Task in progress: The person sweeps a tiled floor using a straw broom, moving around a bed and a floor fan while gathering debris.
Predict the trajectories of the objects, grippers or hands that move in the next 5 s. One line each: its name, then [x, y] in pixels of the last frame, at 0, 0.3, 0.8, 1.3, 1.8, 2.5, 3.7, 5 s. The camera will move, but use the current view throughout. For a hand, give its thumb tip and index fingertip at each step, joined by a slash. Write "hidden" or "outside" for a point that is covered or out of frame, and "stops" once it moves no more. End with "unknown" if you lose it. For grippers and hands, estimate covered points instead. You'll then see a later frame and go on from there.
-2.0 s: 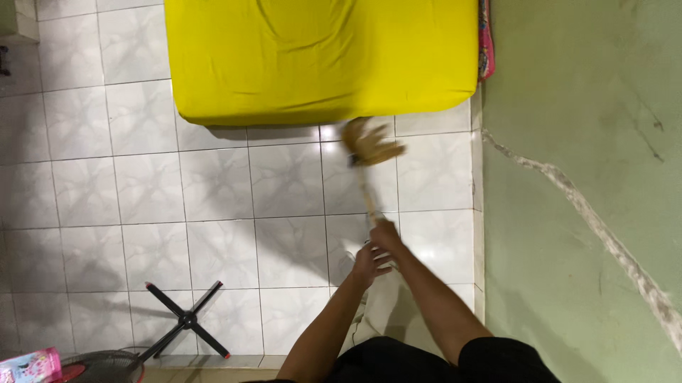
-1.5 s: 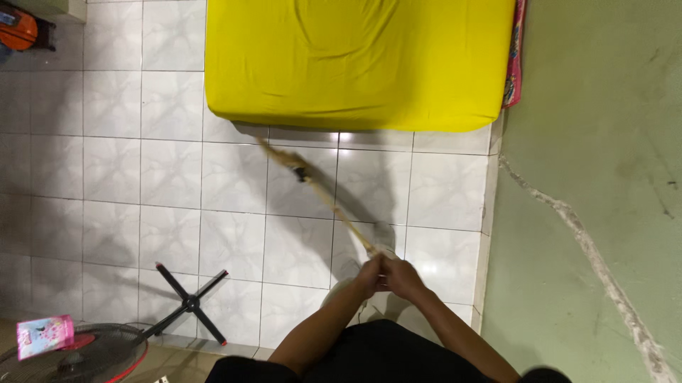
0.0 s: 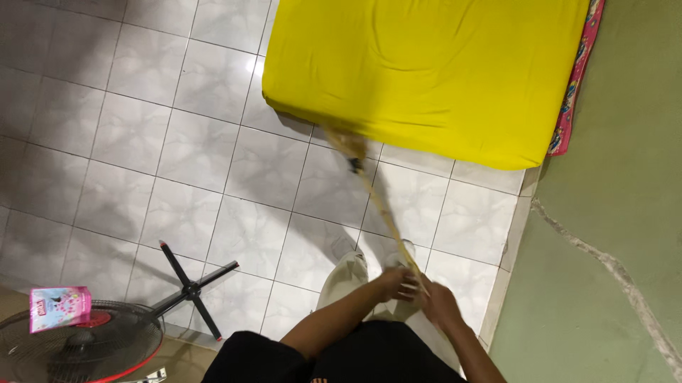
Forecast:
straw broom with bamboo handle: [372, 193] [426, 213] [283, 191] [349, 212] [315, 230] [316, 223] [340, 173] [414, 180]
left hand: [410, 269]/[416, 278] [416, 268]/[419, 279] [316, 257]/[324, 256] [384, 273]/[392, 280] [336, 258]/[353, 265] [369, 277]/[378, 279] [363, 229]/[369, 229] [443, 229]/[437, 238]
right hand: [420, 293]/[418, 273] [434, 281]/[436, 271] [307, 226]/[304, 225] [409, 294]/[406, 276] [339, 263]/[340, 271] [391, 301]/[388, 283] [400, 253]/[394, 237] [452, 245]/[445, 231]

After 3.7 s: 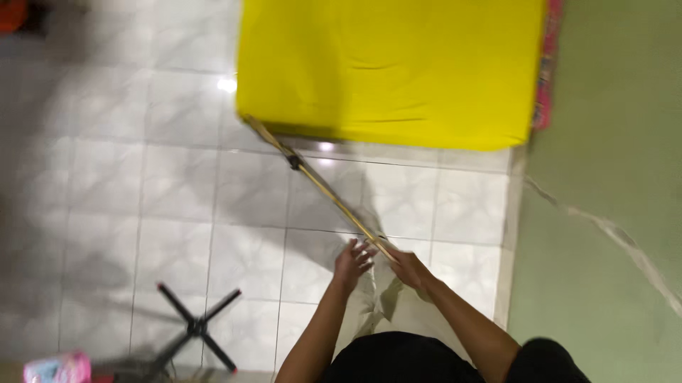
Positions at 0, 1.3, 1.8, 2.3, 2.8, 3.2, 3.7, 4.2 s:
straw broom with bamboo handle: [320, 186] [400, 184] [471, 229] [362, 299] [465, 298] [345, 344] [311, 316] [297, 309]
left hand: [352, 243]/[358, 241] [435, 235]/[431, 243] [441, 273]/[437, 278] [428, 319]/[436, 327] [432, 341]/[432, 338] [372, 372]/[382, 374] [340, 365]/[348, 357] [322, 339]/[338, 336]
right hand: [392, 265]/[385, 248] [448, 250]/[439, 234] [478, 272]/[478, 271] [438, 330]/[423, 324] [506, 356]/[503, 343] [365, 369]/[370, 376] [402, 382]/[392, 364] [318, 331]/[321, 340]

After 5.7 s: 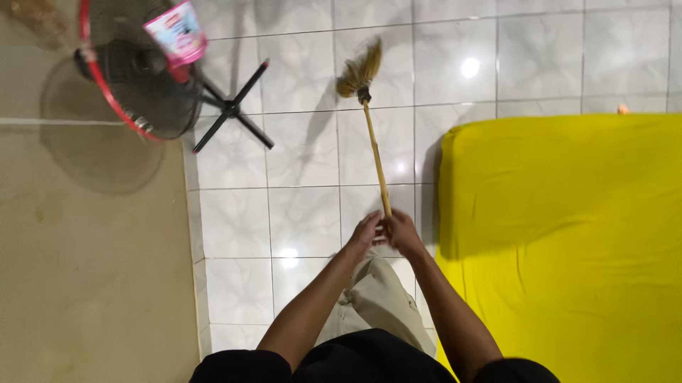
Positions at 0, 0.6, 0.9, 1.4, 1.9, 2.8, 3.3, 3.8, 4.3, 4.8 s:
straw broom with bamboo handle: [372, 134] [294, 296] [318, 281] [343, 168] [311, 210] [326, 148] [334, 208] [302, 120] [274, 239] [280, 168]
left hand: [378, 213]/[384, 215] [333, 297]/[342, 304] [331, 290]/[345, 291] [332, 240]/[344, 236] [343, 229]/[354, 237] [345, 226]/[356, 229] [355, 217]/[373, 219] [335, 177]/[351, 180] [305, 238]/[313, 241] [296, 213]/[307, 214]
right hand: [389, 217]/[381, 216] [344, 324]/[341, 328] [335, 287]/[335, 294] [357, 197]/[358, 200] [373, 254]/[368, 248] [375, 212]/[369, 201] [362, 232]/[355, 236] [340, 182]/[341, 187] [312, 251]/[310, 254] [323, 236]/[321, 221]

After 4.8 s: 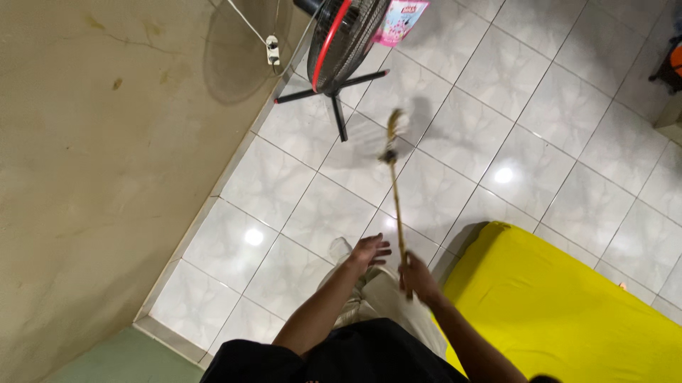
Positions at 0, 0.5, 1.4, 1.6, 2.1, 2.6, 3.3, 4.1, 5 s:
straw broom with bamboo handle: [395, 189] [358, 192] [398, 122] [380, 124] [368, 104] [367, 105] [373, 117] [380, 109] [372, 103]
black and red standing fan: [343, 37] [343, 37] [343, 37] [343, 37] [343, 37] outside outside [303, 10] outside
left hand: [382, 233]/[383, 236] [382, 212]/[382, 220] [403, 152]/[406, 155] [390, 148]/[389, 152] [367, 129]/[369, 130] [329, 52]/[332, 52] [320, 31]/[321, 31] [315, 43]/[316, 44] [309, 36]/[307, 37]
right hand: [399, 269]/[399, 254] [395, 244]/[390, 239] [409, 177]/[406, 184] [399, 183]/[395, 186] [377, 131]/[376, 128] [376, 132]/[377, 133] [378, 127]/[378, 129] [392, 125]/[392, 129] [378, 104]/[383, 107]

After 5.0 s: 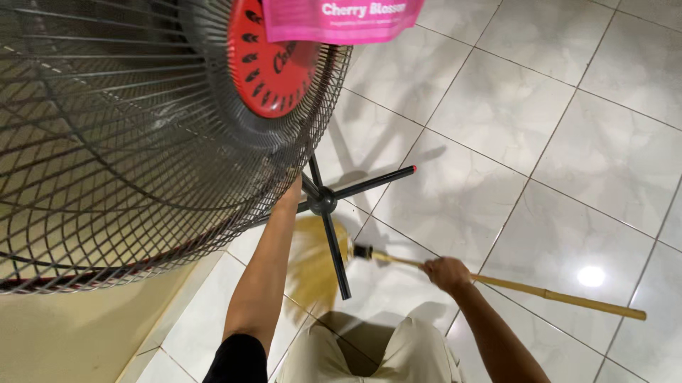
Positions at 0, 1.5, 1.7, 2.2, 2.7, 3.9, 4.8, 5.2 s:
straw broom with bamboo handle: [410, 264] [457, 200] [472, 253] [503, 309] [445, 331] [471, 245] [459, 209] [479, 150]
black and red standing fan: [197, 96] [190, 92] [179, 70] [208, 51] [203, 66] [195, 120] [237, 163] [240, 154]
left hand: [295, 163]/[293, 163] [296, 180]/[293, 176] [297, 172]/[293, 172] [307, 176]/[305, 181] [311, 177]/[309, 178] [303, 193]/[299, 192] [320, 191]/[309, 183] [322, 198]/[311, 186]
right hand: [422, 268]/[431, 270] [474, 234]/[475, 230] [495, 291]/[488, 289] [520, 346]/[524, 346] [477, 341]/[483, 343] [499, 250]/[495, 246] [425, 195]/[424, 190] [495, 172]/[495, 164]

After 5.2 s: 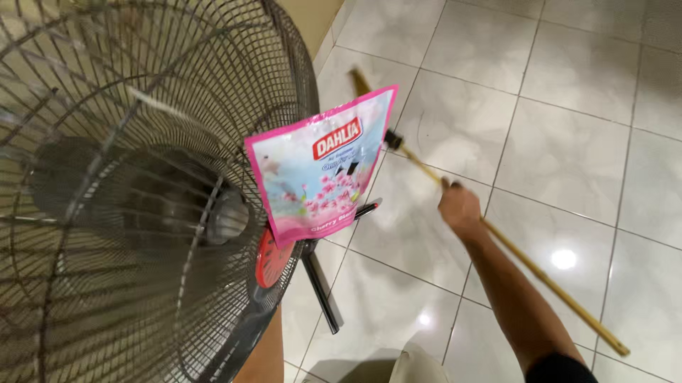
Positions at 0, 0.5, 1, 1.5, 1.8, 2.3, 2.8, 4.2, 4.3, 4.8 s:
straw broom with bamboo handle: [428, 172] [441, 193] [472, 260] [628, 282] [600, 379] outside outside outside outside hidden
black and red standing fan: [197, 218] [199, 207] [201, 219] [292, 290] stops
left hand: [290, 242]/[277, 233] [286, 226]/[270, 213] [289, 237]/[268, 223] [358, 380]/[332, 361] outside outside outside unknown
right hand: [446, 190]/[446, 182] [458, 202]/[462, 204] [509, 300]/[501, 286] [652, 304]/[654, 308] outside outside outside unknown

